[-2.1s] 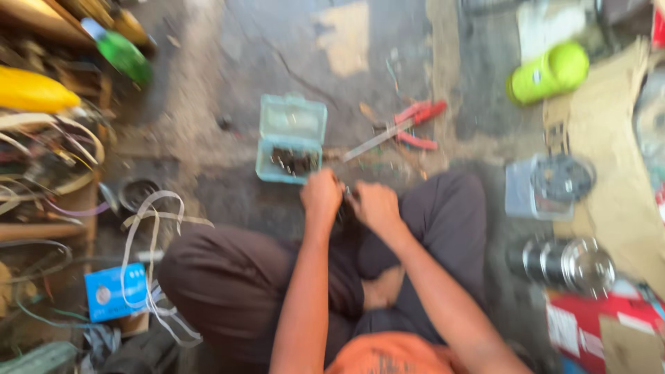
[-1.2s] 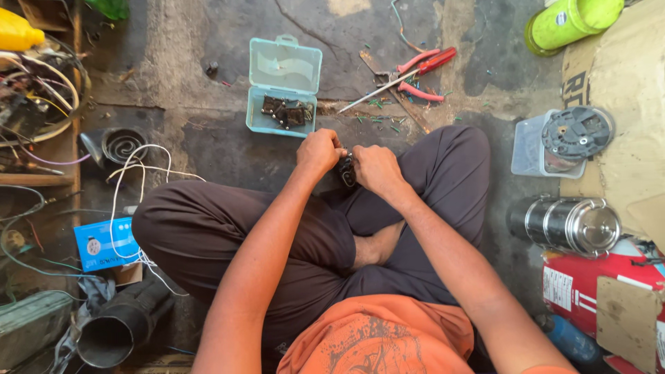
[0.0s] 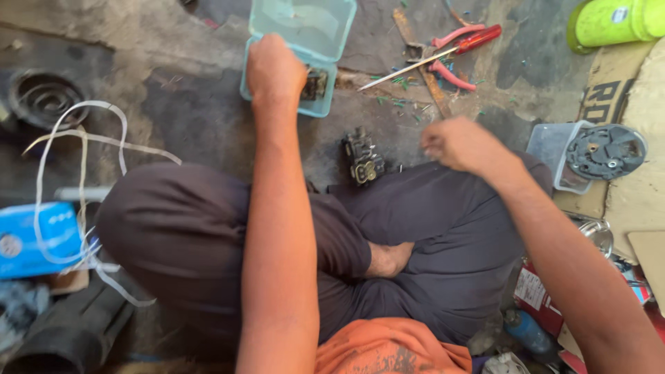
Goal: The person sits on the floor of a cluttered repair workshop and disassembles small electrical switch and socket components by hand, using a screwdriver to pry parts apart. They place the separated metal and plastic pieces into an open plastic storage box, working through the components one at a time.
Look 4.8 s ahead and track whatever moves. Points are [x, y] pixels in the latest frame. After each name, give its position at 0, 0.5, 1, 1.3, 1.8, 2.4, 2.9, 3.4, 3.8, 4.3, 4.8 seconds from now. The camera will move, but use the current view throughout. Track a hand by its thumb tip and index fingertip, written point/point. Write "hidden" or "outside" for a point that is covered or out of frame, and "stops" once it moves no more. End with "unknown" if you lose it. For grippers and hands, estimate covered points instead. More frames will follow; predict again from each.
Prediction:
red-handled screwdriver: [431, 58] [431, 58] [431, 58] [431, 58] [431, 58] [431, 58] [431, 58] [431, 58] [431, 58] [496, 79] [458, 183]
left hand: [288, 56]/[284, 52] [282, 63]/[277, 63] [275, 56]/[270, 58] [269, 52]/[269, 53] [269, 49]/[267, 50] [278, 52]/[274, 50] [282, 42]/[277, 43] [285, 48]/[278, 46] [352, 152]/[364, 134] [351, 152]/[358, 145] [354, 153]/[361, 143]
right hand: [430, 153]/[425, 145] [407, 173]/[415, 160] [407, 163]/[408, 152] [407, 152]/[406, 149] [407, 147]/[405, 145] [408, 134]/[404, 138] [384, 118]/[393, 115] [376, 58]/[383, 47] [384, 56]/[382, 79] [437, 111]/[435, 107] [404, 156]/[398, 160]

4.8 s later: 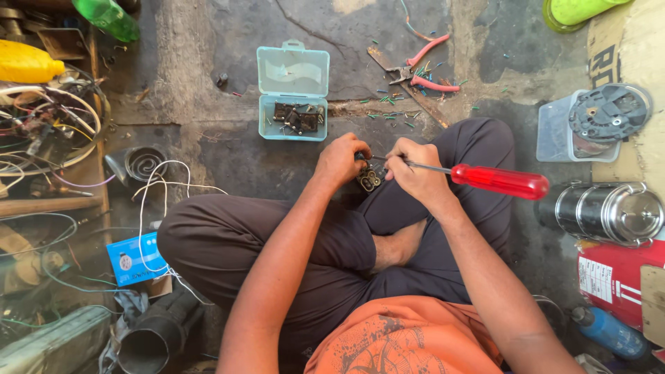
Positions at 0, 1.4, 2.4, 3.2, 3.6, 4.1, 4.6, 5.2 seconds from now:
red-handled screwdriver: [455, 172] [432, 142] [457, 157] [448, 169] [444, 166] [436, 149] [442, 146] [452, 165]
right hand: [395, 157]/[392, 162] [378, 157]/[388, 148] [403, 145]/[404, 137] [399, 155]/[401, 147] [390, 151]/[398, 151] [386, 166]/[392, 165] [395, 170]/[395, 160] [401, 153]/[404, 155]

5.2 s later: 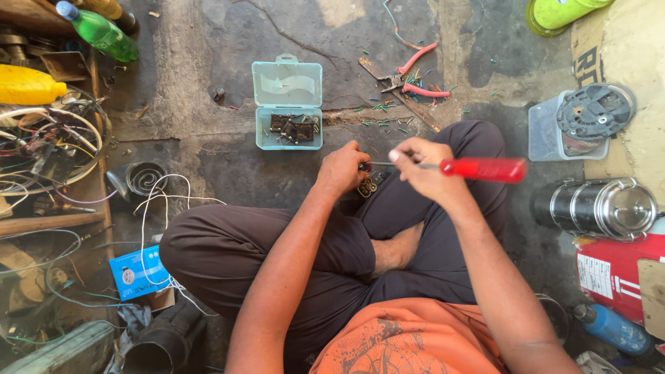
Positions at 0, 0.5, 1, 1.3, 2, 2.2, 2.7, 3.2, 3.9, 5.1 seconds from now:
black switch block with brass terminals: [367, 181] [368, 183] [370, 187] [366, 184] [351, 167] [352, 158] [354, 148] [332, 147] [347, 151] [342, 149]
red-handled screwdriver: [445, 166] [418, 93] [396, 83] stops
left hand: [366, 176]/[368, 169] [368, 170]/[362, 161] [363, 163]/[358, 164] [358, 147]/[347, 151] [309, 118]/[296, 113] [325, 131]/[324, 135] [325, 126]/[353, 129] [292, 129]/[324, 118] [318, 134]/[351, 130] [308, 135]/[338, 130]
right hand: [395, 156]/[398, 158] [420, 57]/[409, 78] [383, 117]/[379, 113] [380, 129]/[377, 126] [346, 175]/[350, 151] [348, 156]/[353, 138] [383, 125]/[380, 112] [319, 122]/[304, 102] [353, 173]/[363, 144] [350, 175]/[350, 163]

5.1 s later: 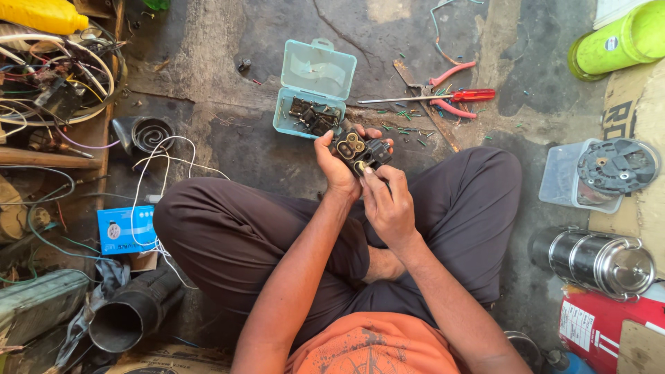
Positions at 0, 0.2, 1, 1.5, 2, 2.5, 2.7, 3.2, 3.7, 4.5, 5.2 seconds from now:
black switch block with brass terminals: [359, 153] [358, 154] [365, 148] [364, 150] [367, 147] [372, 145] [374, 146] [366, 143] [364, 140] [377, 146] [375, 146]
left hand: [328, 132]/[359, 133] [328, 130]/[360, 135] [334, 124]/[356, 127] [338, 125]/[355, 132] [345, 124]/[355, 131] [355, 122]/[365, 135] [359, 123]/[367, 136] [343, 119]/[358, 127] [335, 117]/[352, 121] [353, 124]/[349, 123] [360, 125]/[363, 131]
right hand: [363, 182]/[367, 170] [366, 179]/[367, 170] [366, 178]/[365, 169] [374, 167]/[380, 154] [371, 162]/[376, 151] [374, 165]/[375, 151] [377, 164]/[378, 151] [374, 151]/[371, 145] [377, 139]/[375, 132] [397, 127]/[395, 117] [382, 155]/[387, 147]

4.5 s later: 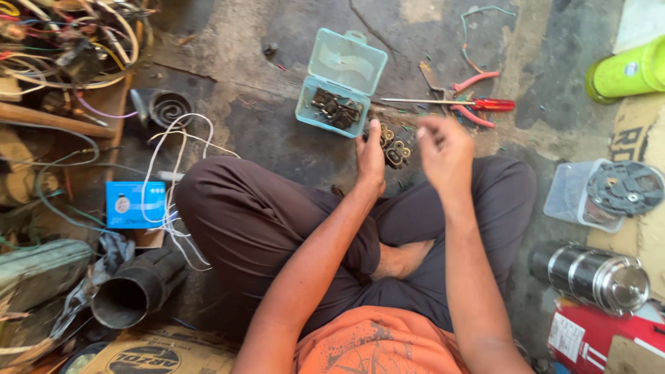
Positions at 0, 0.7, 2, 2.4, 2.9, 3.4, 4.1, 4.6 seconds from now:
left hand: [373, 122]/[367, 121] [380, 124]/[381, 130] [378, 123]/[376, 127] [381, 125]/[380, 132] [381, 123]/[383, 131] [379, 121]/[380, 128] [376, 123]/[378, 130] [374, 123]/[367, 124]
right hand: [420, 129]/[420, 119] [401, 156]/[406, 148] [394, 157]/[397, 152] [399, 155]/[399, 153] [395, 157]/[403, 151] [407, 144]/[412, 131] [417, 160]/[419, 142] [402, 160]/[405, 153]

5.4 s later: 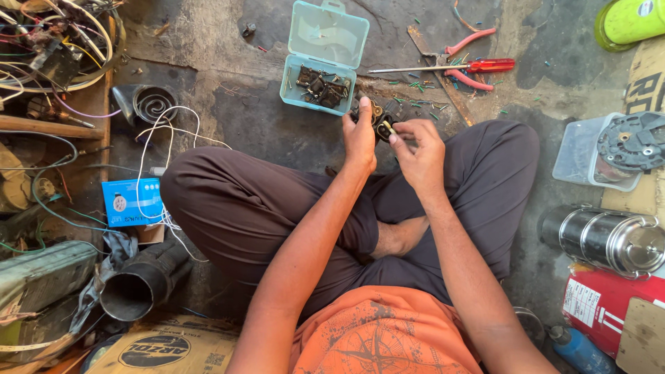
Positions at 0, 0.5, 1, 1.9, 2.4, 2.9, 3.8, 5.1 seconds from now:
black switch block with brass terminals: [380, 121] [381, 123] [382, 122] [381, 122] [362, 100] [328, 83] [329, 79] [385, 108]
left hand: [363, 95]/[361, 100] [368, 96]/[365, 100] [366, 93]/[366, 99] [368, 93]/[367, 99] [346, 83]/[345, 88] [301, 72]/[307, 75] [295, 70]/[307, 64] [376, 95]/[377, 84]
right hand: [394, 136]/[396, 127] [394, 136]/[392, 129] [393, 138]/[394, 127] [392, 140]/[394, 137] [404, 132]/[403, 126] [383, 168]/[380, 160] [369, 83]/[366, 72] [378, 119]/[397, 102]

